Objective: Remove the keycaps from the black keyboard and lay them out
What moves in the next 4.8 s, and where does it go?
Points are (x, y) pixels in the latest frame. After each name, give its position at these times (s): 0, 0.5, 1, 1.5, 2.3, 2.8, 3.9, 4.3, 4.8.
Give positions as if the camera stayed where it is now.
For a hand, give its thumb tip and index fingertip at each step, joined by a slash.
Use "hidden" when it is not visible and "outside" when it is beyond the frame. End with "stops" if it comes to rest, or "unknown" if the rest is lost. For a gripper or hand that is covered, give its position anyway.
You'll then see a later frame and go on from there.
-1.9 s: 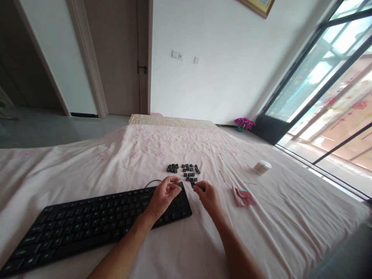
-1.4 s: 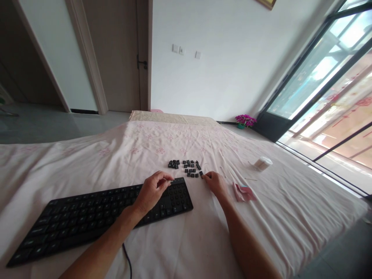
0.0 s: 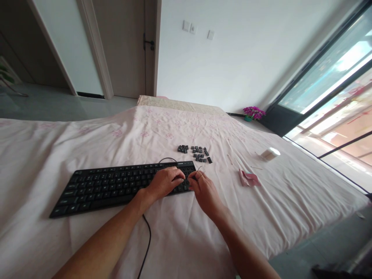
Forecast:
wire keycap puller: (195, 175) (192, 184) (197, 183) (191, 187) (199, 174) (211, 168) (208, 181) (207, 182) (200, 186)
wide black keycap: hidden hidden hidden hidden (195, 173) (200, 167) stops
left hand: (183, 180)/(184, 180) (189, 190)/(187, 185) (192, 188)/(186, 185) (189, 188)/(186, 187) (189, 183)/(188, 174) (187, 185)/(191, 174) (189, 185)/(193, 182) (190, 188)/(194, 183) (198, 187)/(196, 186)
right hand: (191, 178)/(189, 181) (191, 184)/(188, 184) (194, 182)/(190, 184) (190, 185)/(186, 189) (199, 173)/(193, 175) (205, 167)/(203, 169) (206, 181)/(204, 183) (203, 182)/(201, 184) (197, 184)/(193, 189)

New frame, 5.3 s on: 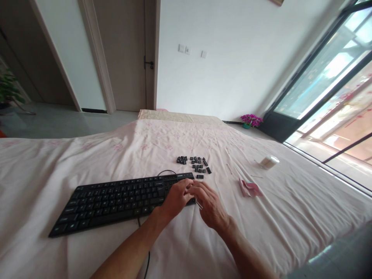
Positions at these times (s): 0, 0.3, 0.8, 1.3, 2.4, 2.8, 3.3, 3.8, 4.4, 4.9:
wire keycap puller: (197, 201) (197, 187) (214, 175) (222, 178) (230, 181) stops
small black keycap: hidden (193, 191) (207, 176) stops
small black keycap: (193, 162) (193, 162) (193, 162) (193, 162) (193, 162) (192, 162) (183, 181) (181, 183) stops
left hand: (193, 194)/(196, 189) (195, 195)/(197, 180) (174, 182)/(179, 178) (165, 182)/(166, 175) (163, 179)/(165, 175) stops
right hand: (197, 193)/(188, 192) (197, 191)/(196, 192) (209, 174)/(208, 175) (218, 176)/(218, 174) (199, 162)/(197, 161) (193, 160)/(192, 161) (184, 180)/(183, 180) (184, 183)/(180, 182) stops

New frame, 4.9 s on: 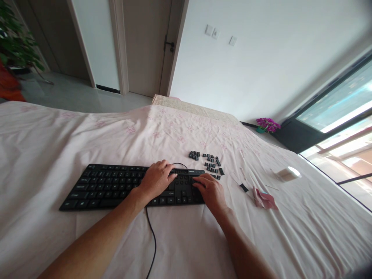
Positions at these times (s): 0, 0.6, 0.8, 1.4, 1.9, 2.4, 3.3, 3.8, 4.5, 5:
right hand: (196, 182)/(192, 179) (195, 183)/(190, 182) (198, 186)/(190, 180) (201, 192)/(192, 178) (196, 183)/(192, 179) (196, 182)/(193, 181) (196, 183)/(192, 180) (200, 189)/(192, 184) (196, 183)/(191, 180) (196, 183)/(191, 179)

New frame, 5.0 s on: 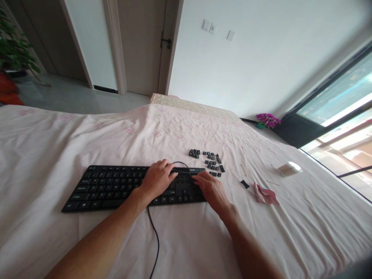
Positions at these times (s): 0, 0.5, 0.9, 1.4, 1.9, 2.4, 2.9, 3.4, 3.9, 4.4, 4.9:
small black keycap: (193, 179) (194, 178) (199, 176) (194, 182) (194, 184) (194, 185) (195, 186) (210, 175) (210, 159) (203, 163) (196, 176)
left hand: (176, 173)/(176, 168) (176, 174)/(176, 168) (177, 173)/(176, 167) (187, 180)/(191, 176) (191, 184)/(194, 182) (190, 183)/(192, 183) (193, 188)/(194, 184) (189, 184)/(193, 179) (188, 181)/(192, 173) (188, 177)/(190, 171) (192, 179)/(192, 170)
right hand: (197, 181)/(191, 177) (199, 180)/(193, 176) (200, 176)/(197, 174) (196, 183)/(191, 183) (198, 185)/(193, 190) (197, 185)/(191, 192) (199, 183)/(192, 194) (212, 175)/(208, 172) (212, 160)/(209, 161) (207, 163)/(204, 163) (200, 182)/(194, 180)

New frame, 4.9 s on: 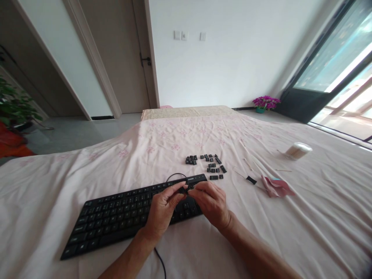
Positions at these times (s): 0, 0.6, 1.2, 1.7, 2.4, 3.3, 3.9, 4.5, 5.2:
small black keycap: (188, 188) (186, 191) (186, 192) (187, 193) (187, 193) (210, 170) (200, 158) (189, 163) (188, 172)
left hand: (183, 193)/(185, 182) (184, 195)/(186, 184) (184, 196)/(188, 186) (184, 196)/(189, 185) (184, 196)/(189, 185) (179, 187)/(181, 180) (179, 186)/(183, 179) (174, 180)/(179, 176) (178, 185)/(183, 180)
right hand: (194, 194)/(187, 193) (187, 195)/(190, 187) (188, 197)/(189, 189) (188, 198)/(191, 190) (187, 199)/(190, 191) (209, 174)/(209, 169) (207, 162)/(203, 163) (193, 165)/(189, 163) (191, 172)/(186, 168)

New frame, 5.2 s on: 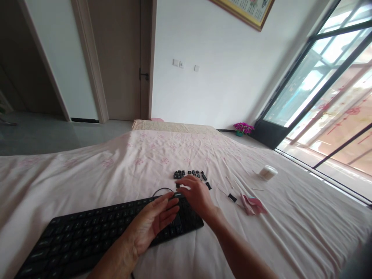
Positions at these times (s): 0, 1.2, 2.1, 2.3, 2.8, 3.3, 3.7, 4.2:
black keyboard: (119, 230) (119, 230) (119, 230) (119, 230) (119, 230) (119, 230) (119, 230) (134, 225)
wire keycap puller: (232, 198) (232, 198) (232, 198) (232, 198) (232, 198) (229, 196) (226, 195) (200, 201)
small black keycap: (177, 186) (190, 174) hidden hidden hidden hidden hidden hidden
left hand: (168, 199)/(172, 194) (153, 194)/(158, 193) (153, 195)/(158, 193) (149, 192)/(154, 190) (141, 213)/(144, 200) (140, 210)/(141, 200) (141, 198)/(137, 202) (56, 218)/(56, 219)
right hand: (180, 187)/(176, 182) (195, 173)/(190, 174) (197, 181)/(190, 177) (191, 184)/(186, 183) (174, 214)/(170, 212) (226, 193)/(227, 184) (228, 196)/(226, 191) (195, 200)/(195, 203)

